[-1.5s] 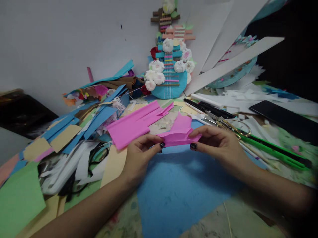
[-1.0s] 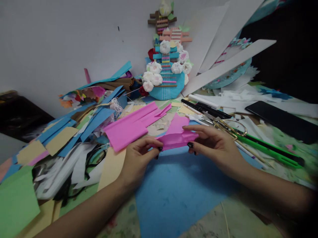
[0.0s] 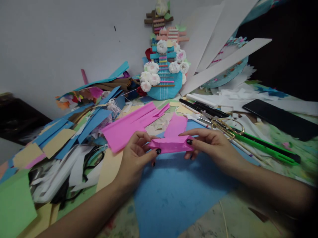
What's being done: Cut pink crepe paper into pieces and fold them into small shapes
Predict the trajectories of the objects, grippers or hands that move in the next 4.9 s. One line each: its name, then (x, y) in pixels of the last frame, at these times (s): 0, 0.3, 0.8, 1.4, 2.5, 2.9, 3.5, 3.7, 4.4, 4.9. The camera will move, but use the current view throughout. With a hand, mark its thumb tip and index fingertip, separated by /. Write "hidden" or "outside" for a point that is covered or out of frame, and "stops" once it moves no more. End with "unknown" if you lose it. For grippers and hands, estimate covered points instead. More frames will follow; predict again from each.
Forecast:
pink crepe paper strip: (171, 145) (174, 145) (174, 146) (172, 148) (171, 147) (169, 143) (170, 143) (170, 149) (184, 189) (194, 193)
left hand: (161, 150)/(152, 142) (162, 151)/(163, 145) (164, 152)/(166, 145) (164, 150)/(155, 140) (161, 147)/(159, 144) (156, 143)/(153, 140) (159, 144)/(156, 140) (163, 147)/(159, 143) (184, 171)/(182, 177) (179, 177)/(181, 185)
right hand: (187, 142)/(177, 135) (190, 143)/(180, 140) (183, 147)/(178, 131) (186, 148)/(179, 142) (182, 153)/(178, 148) (183, 152)/(178, 146) (183, 152)/(178, 147) (180, 153)/(178, 154) (180, 168)/(174, 155) (184, 171)/(183, 170)

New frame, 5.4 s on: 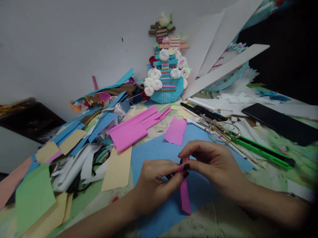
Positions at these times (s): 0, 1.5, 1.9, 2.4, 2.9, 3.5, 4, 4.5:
pink crepe paper strip: (185, 190) (172, 190) (172, 188) (175, 178) (180, 151) (178, 151) (176, 145) (176, 146)
left hand: (184, 172)/(188, 178) (176, 166)/(182, 180) (174, 165)/(177, 183) (178, 163)/(187, 158) (174, 160)/(179, 161) (167, 156)/(173, 156) (167, 151)/(167, 149) (167, 151)/(168, 146)
right hand: (183, 162)/(181, 159) (181, 163)/(180, 160) (179, 165)/(177, 162) (183, 152)/(179, 151) (189, 140)/(185, 137) (187, 146)/(184, 144) (187, 141)/(186, 138) (184, 149)/(181, 147)

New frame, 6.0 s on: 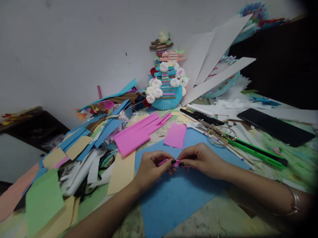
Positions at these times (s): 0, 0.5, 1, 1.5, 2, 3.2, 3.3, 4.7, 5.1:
pink crepe paper strip: (175, 163) (176, 154) (175, 150) (174, 143) (174, 153) (173, 173) (174, 171) (172, 167) (171, 170)
left hand: (175, 161)/(176, 161) (166, 153)/(169, 154) (163, 150)/(163, 152) (162, 145)/(160, 145) (170, 160)/(170, 152) (183, 171)/(178, 166) (182, 171)/(175, 165) (174, 161)/(178, 174) (178, 162)/(178, 172)
right hand: (179, 164)/(177, 167) (186, 154)/(184, 158) (192, 148)/(188, 152) (186, 145)/(183, 140) (190, 152)/(182, 149) (180, 159)/(183, 164) (181, 158)/(184, 163) stops

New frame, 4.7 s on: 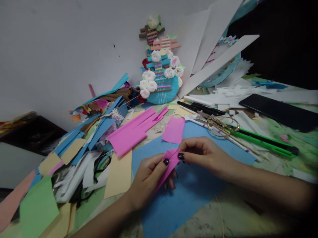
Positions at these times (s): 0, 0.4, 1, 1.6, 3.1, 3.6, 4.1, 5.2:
pink crepe paper strip: (168, 167) (168, 170) (169, 173) (169, 172) (171, 173) (171, 174) (167, 178) (172, 150)
left hand: (170, 159)/(176, 173) (174, 161)/(176, 171) (178, 164)/(181, 171) (182, 174)/(181, 174) (178, 164)/(181, 172) (179, 164)/(180, 174) (176, 162)/(178, 170) (168, 156)/(170, 152)
right hand: (179, 158)/(181, 161) (179, 157)/(180, 160) (177, 157)/(183, 162) (180, 160)/(183, 162) (176, 157)/(180, 161) (175, 157)/(179, 162) (178, 162)/(177, 162) (182, 144)/(179, 142)

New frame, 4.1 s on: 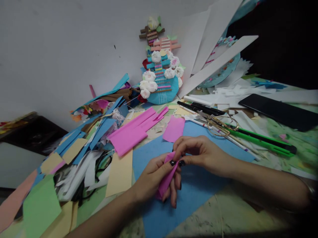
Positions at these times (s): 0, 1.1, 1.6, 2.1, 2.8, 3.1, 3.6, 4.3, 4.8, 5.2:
pink crepe paper strip: (167, 176) (172, 149) (171, 145) (172, 145) (174, 147) (173, 147) (173, 144) (161, 114) (166, 113) (175, 151)
folded pink crepe paper strips: (161, 114) (161, 114) (161, 114) (161, 114) (161, 114) (161, 114) (161, 114) (166, 108) (171, 105) (172, 146)
left hand: (176, 161)/(178, 169) (169, 155)/(170, 151) (164, 152)/(162, 152) (163, 151)/(156, 149) (165, 151)/(166, 147) (165, 150)/(167, 148) (166, 150)/(166, 148) (159, 107)/(156, 105) (164, 113)/(163, 113) (168, 152)/(167, 143)
right hand: (178, 161)/(177, 161) (182, 143)/(179, 141) (183, 141)/(180, 138) (183, 142)/(180, 139) (182, 142)/(179, 140) (185, 135)/(183, 133) (183, 135)/(182, 134) (186, 128)/(184, 135) (190, 125)/(186, 114) (183, 141)/(174, 139)

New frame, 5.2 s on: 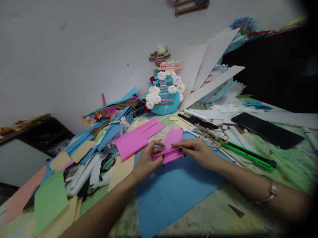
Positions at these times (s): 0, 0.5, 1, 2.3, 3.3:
pink crepe paper strip: (171, 157) (170, 153) (170, 148) (171, 148) (170, 152)
left hand: (166, 157)/(165, 149) (165, 160)/(166, 148) (157, 150)/(162, 146) (162, 153)/(167, 147) (166, 154)/(168, 154)
right hand: (179, 149)/(171, 147) (181, 147)/(175, 139) (179, 151)/(174, 141) (185, 147)/(173, 137) (174, 149)/(171, 144)

